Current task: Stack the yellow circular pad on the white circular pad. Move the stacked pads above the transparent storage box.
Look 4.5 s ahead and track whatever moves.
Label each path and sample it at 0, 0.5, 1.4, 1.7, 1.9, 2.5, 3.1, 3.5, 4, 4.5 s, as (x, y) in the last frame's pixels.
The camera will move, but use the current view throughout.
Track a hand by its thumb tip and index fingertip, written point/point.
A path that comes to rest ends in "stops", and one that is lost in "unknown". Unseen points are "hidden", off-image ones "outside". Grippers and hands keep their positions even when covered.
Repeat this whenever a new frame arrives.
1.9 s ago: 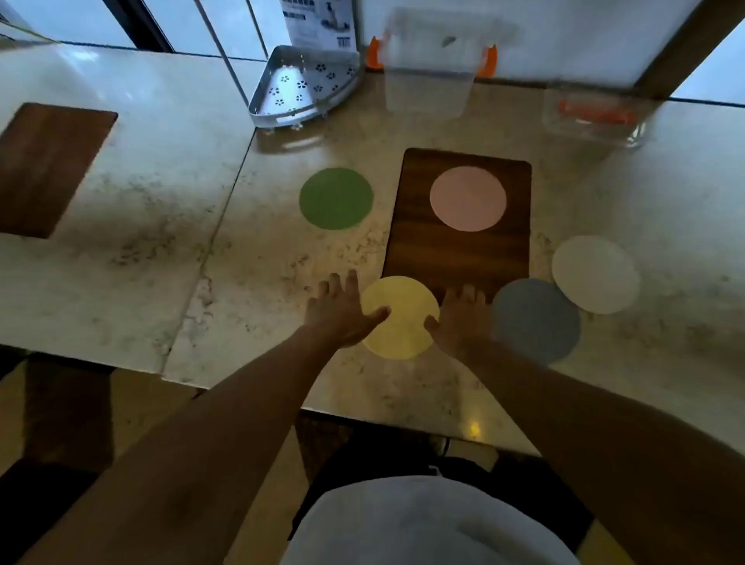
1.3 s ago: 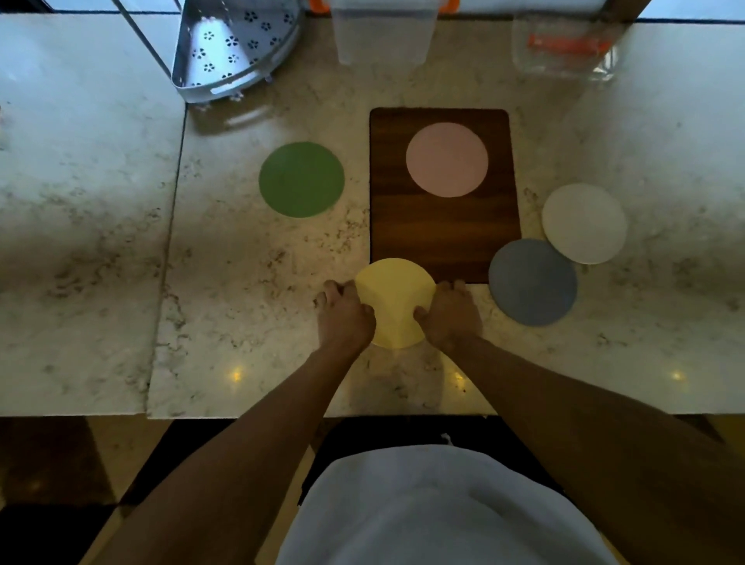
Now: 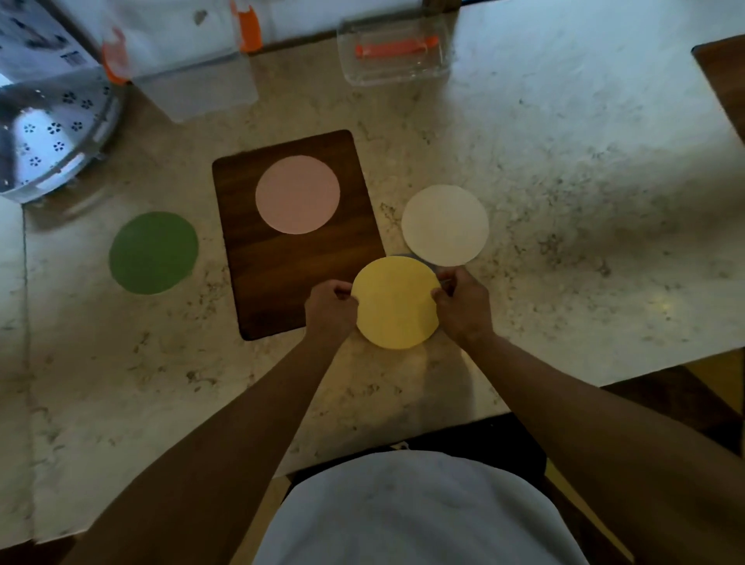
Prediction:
yellow circular pad: (397, 302) (403, 299) (395, 309) (397, 308) (397, 307) (396, 306) (397, 303) (418, 252) (446, 219) (447, 222)
left hand: (353, 298)/(353, 290) (359, 297)/(357, 290) (356, 306)/(351, 303) (356, 306)/(353, 308) (356, 305)/(355, 305) (354, 301)/(356, 304) (364, 290)/(351, 281) (378, 243)/(378, 236) (403, 218)/(406, 209) (409, 217)/(405, 213)
right hand: (436, 291)/(439, 280) (442, 284)/(443, 275) (438, 299)/(442, 296) (438, 303)/(440, 292) (438, 302)/(440, 292) (440, 298)/(440, 296) (438, 294)/(437, 288) (460, 241)/(459, 237) (485, 211)/(485, 210) (487, 217)/(488, 214)

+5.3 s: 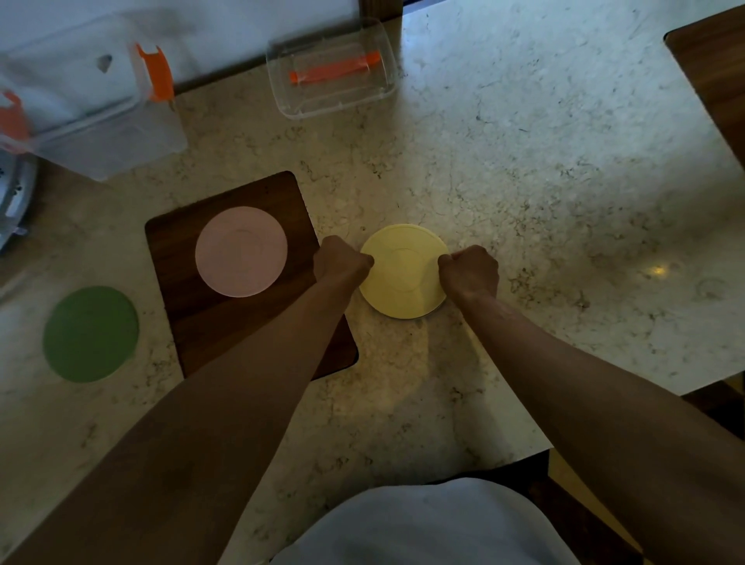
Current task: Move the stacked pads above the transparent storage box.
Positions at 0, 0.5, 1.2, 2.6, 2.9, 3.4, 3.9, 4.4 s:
yellow circular pad: (404, 271) (389, 279) (237, 262) (235, 253) (230, 261) (126, 331) (63, 347) (77, 337)
left hand: (370, 259)/(351, 257) (348, 270)/(341, 265) (194, 275)/(191, 270) (191, 260)/(185, 264) (191, 267)/(186, 270) (75, 347)/(76, 343) (5, 377)/(15, 370) (25, 373)/(31, 360)
right hand: (445, 258)/(445, 271) (428, 260)/(429, 254) (275, 228)/(273, 223) (269, 222)/(270, 235) (254, 231)/(259, 246) (157, 290)/(159, 313) (97, 308)/(104, 323) (103, 301)/(125, 297)

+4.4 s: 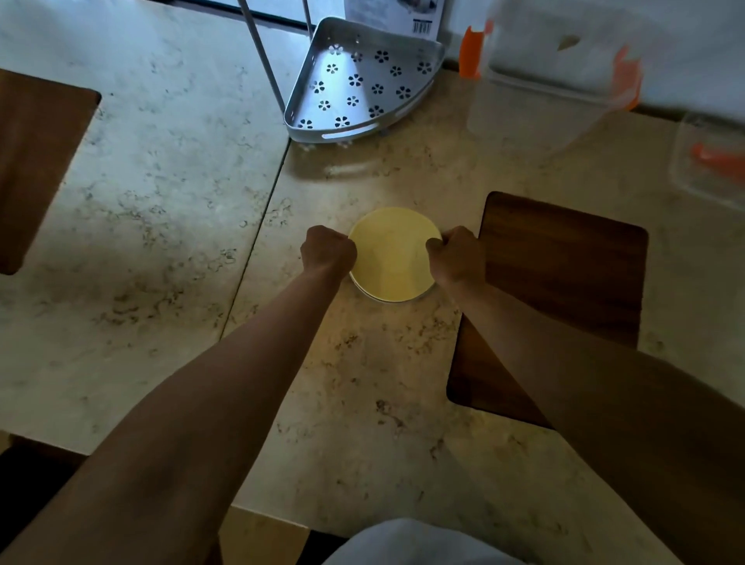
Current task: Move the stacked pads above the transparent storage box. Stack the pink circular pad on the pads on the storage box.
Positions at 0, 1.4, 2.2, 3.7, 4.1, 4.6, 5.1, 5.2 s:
yellow circular pad: (395, 254) (397, 257) (410, 262) outside (566, 27) (555, 38) (561, 33) (561, 33)
left hand: (345, 258)/(356, 251) (351, 254)/(349, 253) (390, 230)/(368, 237) outside (519, 23)/(516, 11) (513, 25)/(508, 14) (524, 7)/outside (524, 7)/outside
right hand: (434, 238)/(438, 243) (434, 252)/(445, 261) (456, 252)/(453, 261) (653, 3)/outside (614, 37)/(620, 29) (607, 39)/(611, 35) (610, 23)/(620, 25) (610, 24)/(623, 22)

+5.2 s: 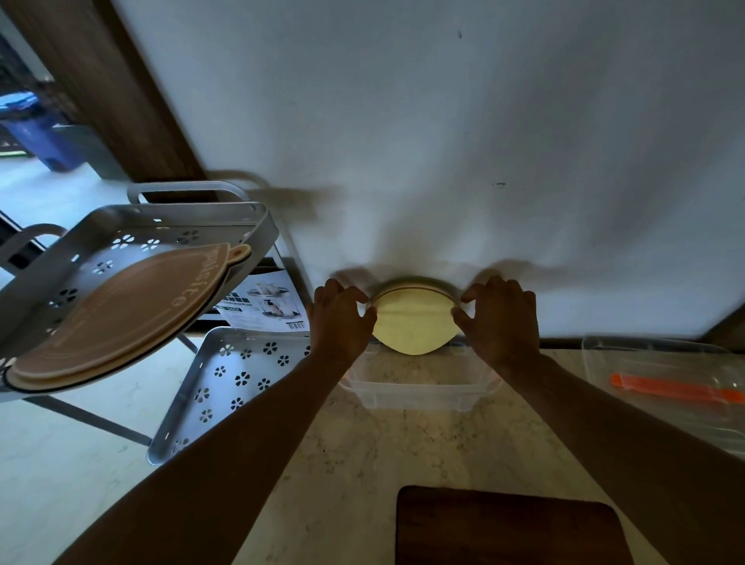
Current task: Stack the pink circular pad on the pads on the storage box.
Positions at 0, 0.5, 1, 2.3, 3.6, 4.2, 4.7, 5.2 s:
yellow circular pad: (414, 319) (406, 355) (406, 355) (406, 355) (406, 355) (406, 355) hidden hidden
pink "Exquisite" tabbed pad stack: (126, 315) (126, 315) (126, 315) (88, 302) (337, 467) (413, 297) (415, 319) (412, 320)
left hand: (373, 306)/(363, 299) (354, 317)/(342, 286) (233, 431)/(220, 355) (41, 369)/(74, 341) (141, 459)/(132, 440) (321, 277)/(331, 303) (370, 301)/(372, 299) (369, 309)/(368, 310)
right hand: (454, 307)/(468, 299) (451, 317)/(463, 280) (369, 410)/(384, 349) (117, 288)/(137, 313) (446, 351)/(474, 407) (470, 252)/(480, 257) (449, 290)/(452, 294) (443, 295)/(449, 295)

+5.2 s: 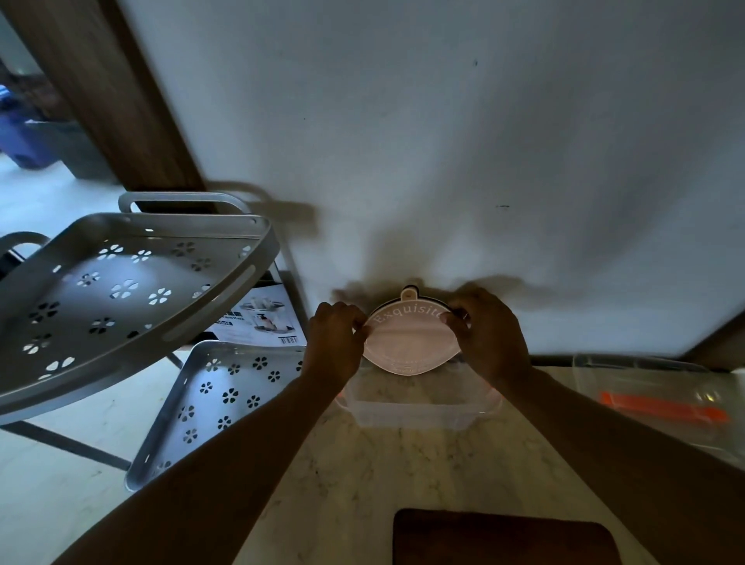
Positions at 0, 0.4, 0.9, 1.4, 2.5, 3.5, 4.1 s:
left hand: (367, 325)/(366, 326) (371, 322)/(368, 314) (371, 324)/(371, 311) (375, 313)/(374, 304) (370, 321)/(372, 313) (371, 327)/(371, 316) (374, 321)/(370, 312)
right hand: (443, 313)/(448, 313) (447, 318)/(454, 311) (442, 329)/(451, 311) (448, 320)/(456, 308) (452, 327)/(453, 317) stops

